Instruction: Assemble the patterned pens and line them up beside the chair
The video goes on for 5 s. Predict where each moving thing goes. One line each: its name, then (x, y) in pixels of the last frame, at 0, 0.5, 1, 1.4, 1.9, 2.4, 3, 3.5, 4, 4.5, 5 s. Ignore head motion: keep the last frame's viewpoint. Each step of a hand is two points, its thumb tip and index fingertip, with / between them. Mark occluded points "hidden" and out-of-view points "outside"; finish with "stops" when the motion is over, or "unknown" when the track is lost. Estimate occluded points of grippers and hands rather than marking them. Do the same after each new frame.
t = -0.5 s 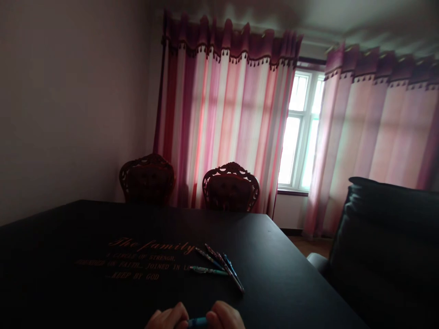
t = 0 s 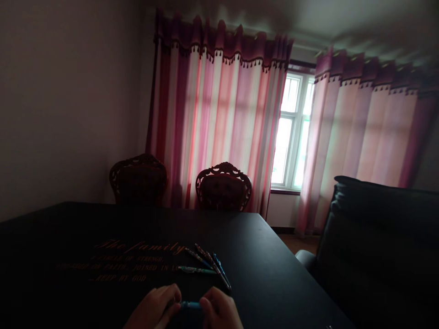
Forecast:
blue patterned pen: (187, 305) (183, 307) (181, 307) (176, 302) (172, 321) (165, 321) (172, 316) (176, 313) (175, 320) (175, 317) (174, 315)
thin ink refill: hidden hidden hidden (176, 302) outside outside (172, 324) (174, 323) stops
light blue pen grip: (195, 305) (194, 307) (203, 307) (213, 301) hidden hidden hidden (210, 319) (218, 315) (217, 319) outside
left hand: (180, 306)/(183, 311) (179, 309)/(180, 311) (176, 312)/(180, 312) (170, 307)/(177, 305) (174, 326)/(179, 317) (168, 323)/(174, 317) (170, 319)/(181, 322) (170, 316)/(182, 316) (174, 327)/(181, 320) outside/(185, 318) outside/(187, 313)
right hand: (196, 300)/(202, 308) (197, 302)/(201, 306) (197, 310)/(200, 310) (213, 301)/(216, 302) outside/(200, 322) unknown

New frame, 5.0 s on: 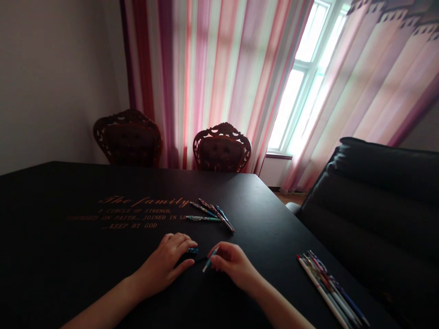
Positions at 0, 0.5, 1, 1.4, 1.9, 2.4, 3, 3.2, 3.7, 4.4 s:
blue patterned pen: (191, 251) (174, 254) stops
light blue pen grip: (209, 261) (209, 260) (204, 266) (202, 272) (202, 273) (203, 276) (202, 286) (201, 290) (206, 288) (206, 288)
left hand: (192, 261)/(200, 249) (198, 271)/(204, 248) (204, 287)/(207, 258) (201, 289)/(204, 265) (199, 287)/(204, 267) (198, 293)/(204, 271) (193, 303)/(201, 282) (195, 301)/(201, 287) (209, 310)/(208, 281) (201, 303)/(208, 283)
right hand: (210, 258)/(209, 258) (208, 258)/(209, 245) (202, 265)/(205, 252) (199, 272)/(202, 258) (199, 273)/(201, 260) (204, 261)/(204, 262) (203, 268)/(207, 271) (205, 280)/(207, 275) (209, 275)/(213, 270) (209, 270)/(212, 270)

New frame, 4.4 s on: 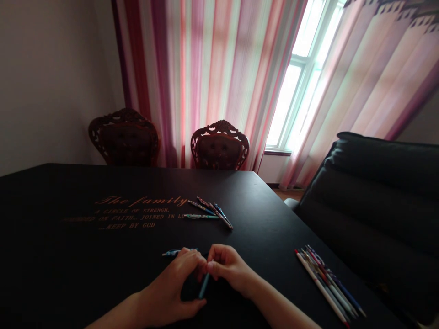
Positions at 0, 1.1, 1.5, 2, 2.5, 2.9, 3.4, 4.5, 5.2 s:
light blue pen grip: (204, 285) (203, 259) (192, 251) (194, 254) (195, 251) (195, 251) (194, 254) (199, 261) (212, 244)
silvery pen tip tube: hidden (211, 256) (246, 218) (215, 247) (209, 249) (209, 245) (210, 248) (205, 260) (220, 244)
left hand: (199, 300)/(206, 281) (200, 263)/(199, 270) (190, 249)/(188, 257) (194, 256)/(193, 255) (194, 256)/(193, 255) (194, 254)/(193, 256) (195, 257)/(195, 255) (195, 265)/(196, 266) (192, 263)/(192, 257)
right hand: (206, 268)/(210, 267) (207, 257)/(213, 257) (249, 219)/(249, 223) (220, 246)/(222, 245) (218, 248)/(216, 248) (219, 247)/(217, 247) (218, 248)/(217, 243) (203, 264)/(209, 262) (215, 247)/(216, 245)

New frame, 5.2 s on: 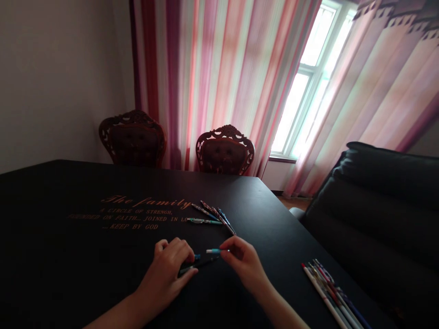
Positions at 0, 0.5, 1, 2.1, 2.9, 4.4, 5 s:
thin ink refill: (201, 264) (207, 257) (207, 258) (194, 252) (209, 255) hidden hidden
light blue pen grip: (215, 251) (232, 247) (227, 251) (220, 254) (224, 253) (218, 252) (218, 254)
silvery pen tip tube: (224, 251) (240, 244) (236, 248) hidden hidden (228, 251) (228, 252)
left hand: (195, 270)/(195, 264) (192, 260)/(191, 263) (193, 261)/(192, 263) (195, 260)/(195, 249) (190, 258)/(192, 258) (197, 260)/(197, 260) (198, 258)/(196, 262)
right hand: (219, 255)/(220, 252) (237, 248)/(234, 245) (232, 252)/(228, 249) (224, 257)/(223, 253) (230, 257)/(229, 252) (225, 256)/(222, 249) (224, 257)/(226, 254)

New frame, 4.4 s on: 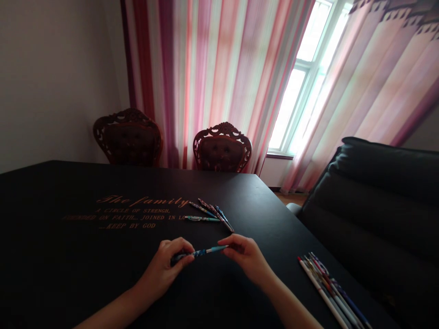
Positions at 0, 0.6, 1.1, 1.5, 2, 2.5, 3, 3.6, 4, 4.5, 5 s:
blue patterned pen: (194, 254) (195, 255) (195, 259) (196, 257) (195, 257) (202, 246) (203, 244) (207, 239) (336, 251) (342, 284) (343, 283)
light blue pen grip: (215, 249) (215, 250) (214, 258) (212, 253) (211, 256) (217, 244) (219, 244) (221, 240) (351, 267) (357, 307) hidden
left hand: (195, 257)/(194, 257) (195, 255)/(194, 259) (197, 261)/(196, 262) (196, 259)/(196, 260) (196, 260)/(195, 260) (189, 247)/(193, 239) (183, 238)/(188, 239) (180, 230)/(191, 235) (192, 239)/(196, 242) (191, 241)/(196, 244) (188, 241)/(195, 245)
right hand: (222, 252)/(219, 245) (221, 253)/(223, 250) (220, 246)/(223, 270) (217, 253)/(220, 264) (217, 256)/(220, 264) (222, 246)/(223, 253) (224, 247)/(224, 250) (231, 243)/(228, 240) (356, 270)/(349, 269) (365, 306)/(359, 304) (249, 241)/(246, 234)

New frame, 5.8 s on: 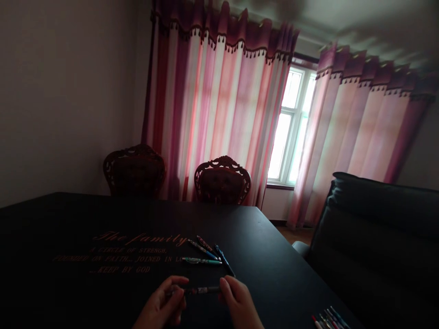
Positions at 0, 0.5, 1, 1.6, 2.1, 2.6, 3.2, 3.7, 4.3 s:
black patterned pen: (199, 291) (197, 296) (196, 297) (196, 297) (196, 299) (195, 297) (186, 298) (190, 307) (196, 306)
dark pen grip with refill: (215, 289) (212, 295) (212, 296) (213, 297) (213, 298) (216, 297) (227, 298) (215, 302) (205, 312)
left hand: (183, 287)/(188, 282) (189, 297)/(186, 306) (187, 294)/(186, 305) (187, 295)/(186, 304) (189, 295)/(187, 305) (189, 294)/(186, 306) (186, 306)/(191, 300) (191, 324)/(192, 315) outside/(205, 307)
right hand: (221, 277)/(222, 300) (217, 285)/(219, 308) (217, 290)/(218, 306) (215, 296)/(219, 291) (217, 294)/(217, 296) (218, 292)/(218, 293) (235, 280)/(238, 286) (224, 296)/(223, 293) (206, 316)/(202, 315)

